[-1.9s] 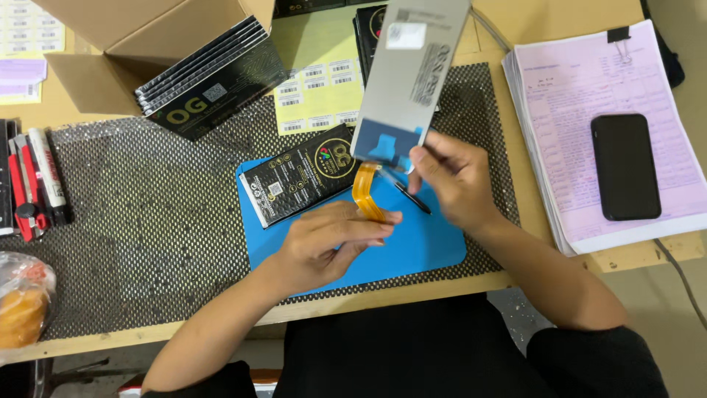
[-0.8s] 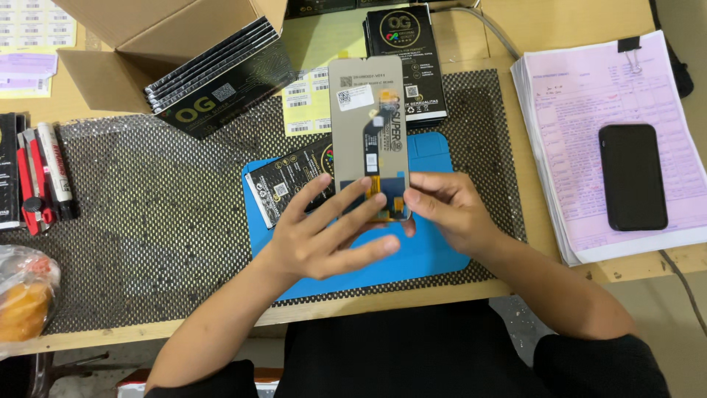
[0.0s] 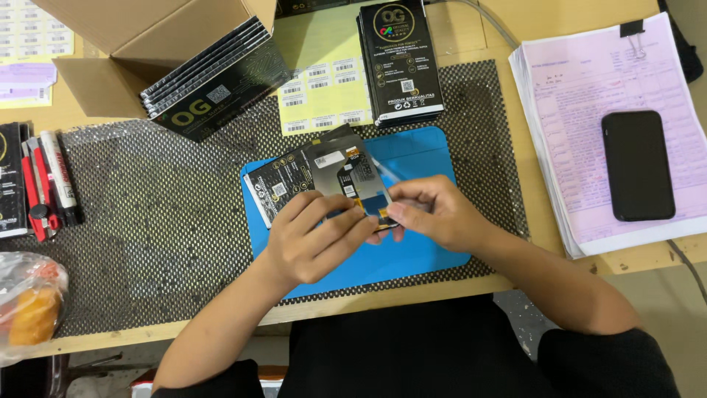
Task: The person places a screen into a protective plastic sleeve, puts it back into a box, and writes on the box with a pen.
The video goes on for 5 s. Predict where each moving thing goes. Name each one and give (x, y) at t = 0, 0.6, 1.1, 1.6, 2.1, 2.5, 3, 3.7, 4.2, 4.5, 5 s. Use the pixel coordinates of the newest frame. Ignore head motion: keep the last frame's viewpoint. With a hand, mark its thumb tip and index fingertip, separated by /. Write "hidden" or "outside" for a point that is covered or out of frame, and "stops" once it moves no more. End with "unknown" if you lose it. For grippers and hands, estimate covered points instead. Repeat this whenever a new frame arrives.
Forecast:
phone screen with orange flex cable: (351, 182) (356, 159) (362, 124) (402, 132) (321, 71) (357, 79) (336, 75) (353, 113) (392, 180) (393, 184) (380, 183)
clear printed protective film: hidden (356, 159) (362, 124) (393, 144) (385, 167) (393, 189) (374, 194) (387, 138) (394, 173) (392, 173) (380, 172)
left hand: (376, 221)/(378, 222) (293, 171)/(305, 164) (293, 149)/(307, 140) (376, 198)/(367, 164) (315, 170)/(287, 134) (328, 188)/(292, 127) (311, 180)/(280, 136) (332, 170)/(309, 117) (329, 182)/(344, 165) (325, 171)/(341, 165) (318, 152)/(341, 153)
right hand: (394, 209)/(375, 208) (401, 181)/(405, 161) (448, 125)/(447, 110) (393, 157)/(400, 167) (472, 146)/(471, 140) (488, 159)/(489, 146) (466, 182)/(476, 175) (474, 127)/(480, 138) (477, 136)/(474, 146) (481, 144)/(478, 154) (458, 160)/(460, 168)

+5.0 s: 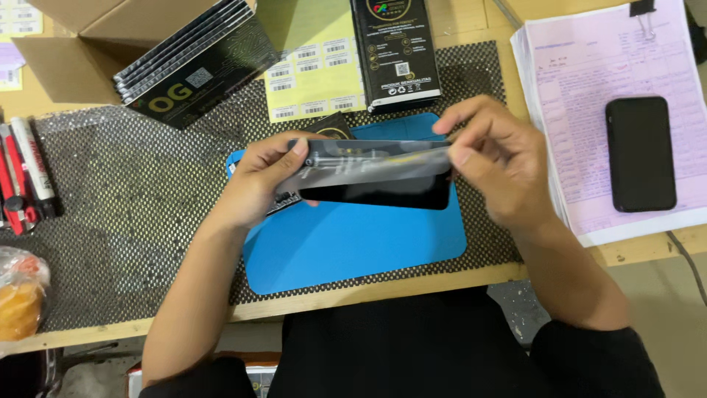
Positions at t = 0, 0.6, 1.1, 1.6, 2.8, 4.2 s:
phone screen with orange flex cable: (373, 175) (369, 141) (372, 102) (366, 84) (368, 107) (392, 134)
clear printed protective film: (373, 164) (377, 142) (376, 149) (380, 162) (368, 107) (392, 134)
left hand: (307, 142)/(332, 143) (301, 140)/(323, 131) (321, 176)/(307, 113) (318, 181)/(292, 117) (329, 164)/(313, 118) (351, 184)/(334, 151)
right hand: (456, 151)/(458, 158) (461, 126)/(461, 136) (483, 128)/(475, 130) (498, 129)/(489, 125) (368, 171)/(347, 158) (392, 156)/(390, 164)

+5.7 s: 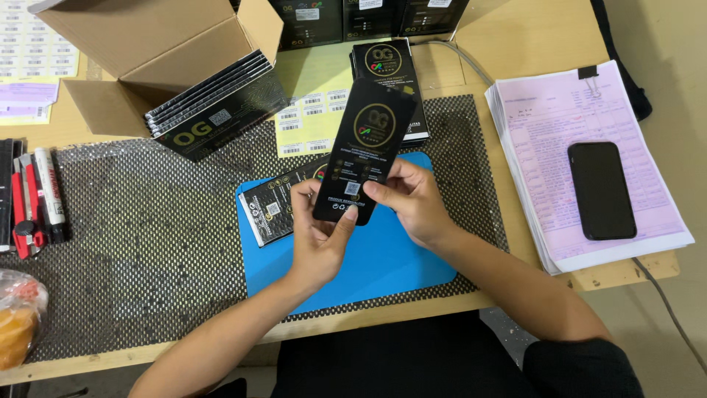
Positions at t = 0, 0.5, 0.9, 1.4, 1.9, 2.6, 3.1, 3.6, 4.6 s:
phone screen with orange flex cable: (366, 151) (369, 158) (363, 153) (376, 176) (381, 182) (384, 188) (389, 188) (385, 203) (375, 151)
clear printed protective film: (366, 151) (369, 158) (363, 153) (376, 176) (381, 182) (384, 188) (389, 188) hidden hidden
left hand: (350, 208)/(328, 193) (355, 215)/(330, 203) (349, 212)/(324, 198) (368, 211)/(360, 188) (372, 219)/(368, 192) (372, 222)/(372, 195) (372, 223)/(371, 191) (364, 242)/(389, 206) (382, 244)/(390, 246)
right hand: (364, 184)/(368, 179) (370, 179)/(367, 181) (399, 158)/(364, 176) (386, 169)/(375, 159) (390, 165)/(394, 192) (416, 171)/(431, 204) (460, 152)/(426, 187) (405, 186)/(399, 171) (406, 206)/(393, 186)

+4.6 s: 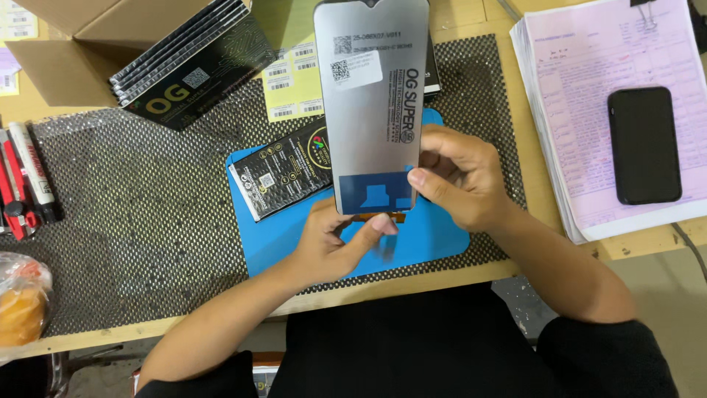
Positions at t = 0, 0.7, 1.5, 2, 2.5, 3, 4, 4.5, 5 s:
phone screen with orange flex cable: (373, 108) (368, 109) (451, 54) (461, 39) (399, 70) (400, 73) (137, 73) (171, 79) (185, 83)
left hand: (384, 218)/(393, 219) (376, 216)/(395, 226) (396, 224)/(403, 203) (409, 262)/(415, 248) (396, 250)/(400, 239) (340, 295)/(311, 221) (132, 122)/(143, 115) (170, 119)/(174, 114) (182, 119)/(189, 112)
right hand: (411, 173)/(395, 150) (410, 166)/(393, 143) (465, 105)/(452, 107) (480, 83)/(468, 56) (420, 122)/(405, 107) (420, 128)/(403, 109) (301, 91)/(302, 84) (285, 81)/(279, 81) (276, 71)/(274, 78)

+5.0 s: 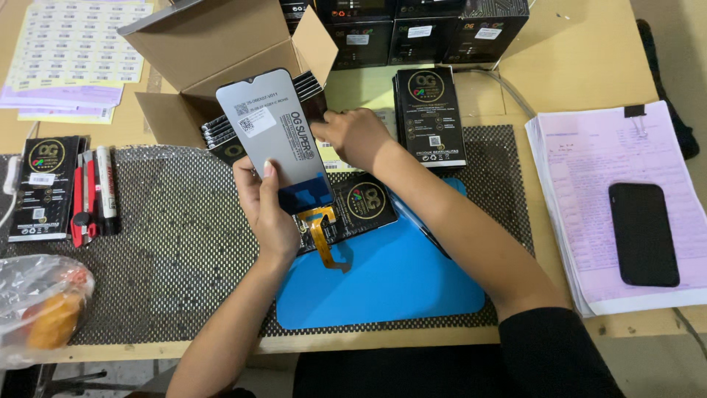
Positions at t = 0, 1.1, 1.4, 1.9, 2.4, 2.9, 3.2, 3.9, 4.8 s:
phone screen with orange flex cable: (274, 142) (281, 143) (293, 148) (378, 192) (414, 217) (407, 214) (390, 239) (382, 219) (384, 224)
clear and black pen: (420, 226) (420, 226) (420, 226) (420, 226) (420, 226) (420, 226) (423, 216) (431, 195) (450, 205)
small white barcode sticker: hidden hidden (353, 125) (440, 190) (429, 214) (406, 209) (391, 231) (378, 206) (378, 217)
left hand: (265, 169)/(270, 163) (268, 169)/(274, 164) (282, 173)/(286, 166) (369, 211)/(367, 200) (398, 241)/(402, 235) (396, 246)/(393, 234) (385, 219)/(384, 198) (361, 203)/(358, 174) (371, 212)/(370, 207)
right hand: (328, 134)/(326, 139) (339, 142)/(325, 142) (345, 139)/(348, 129) (444, 184)/(436, 136) (433, 207)/(420, 197) (417, 205)/(454, 176) (402, 231)/(405, 205) (440, 228)/(449, 225) (388, 199)/(406, 209)

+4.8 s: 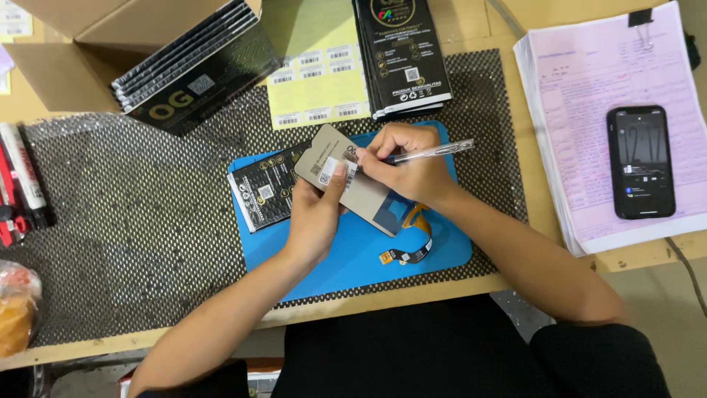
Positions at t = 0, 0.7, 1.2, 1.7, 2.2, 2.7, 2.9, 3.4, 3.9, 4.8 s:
phone screen with orange flex cable: (356, 180) (353, 180) (354, 179) (353, 180) (356, 179) (354, 185) (366, 204) (392, 167) (364, 175) (429, 108)
clear and black pen: (425, 153) (412, 158) (414, 156) (413, 158) (437, 147) (411, 187) (437, 214) stops
small white barcode sticker: (348, 174) (348, 175) (349, 175) (348, 176) (349, 174) (346, 171) (362, 191) (386, 154) (400, 133) (427, 94)
left hand: (339, 169)/(338, 162) (345, 162)/(342, 163) (342, 164)/(342, 166) (343, 160)/(343, 163) (344, 160)/(344, 162) (327, 159)/(335, 158) (357, 164)/(365, 162) (364, 189)/(347, 143) (329, 216)/(386, 188) (342, 175)/(318, 127)
right hand: (355, 153)/(377, 162) (354, 151)/(376, 166) (355, 147)/(375, 164) (354, 147)/(375, 163) (366, 139)/(387, 159) (415, 198)/(407, 160) (403, 169)/(382, 108) (410, 136)/(413, 82) (403, 142)/(408, 92) (456, 91)/(495, 23)

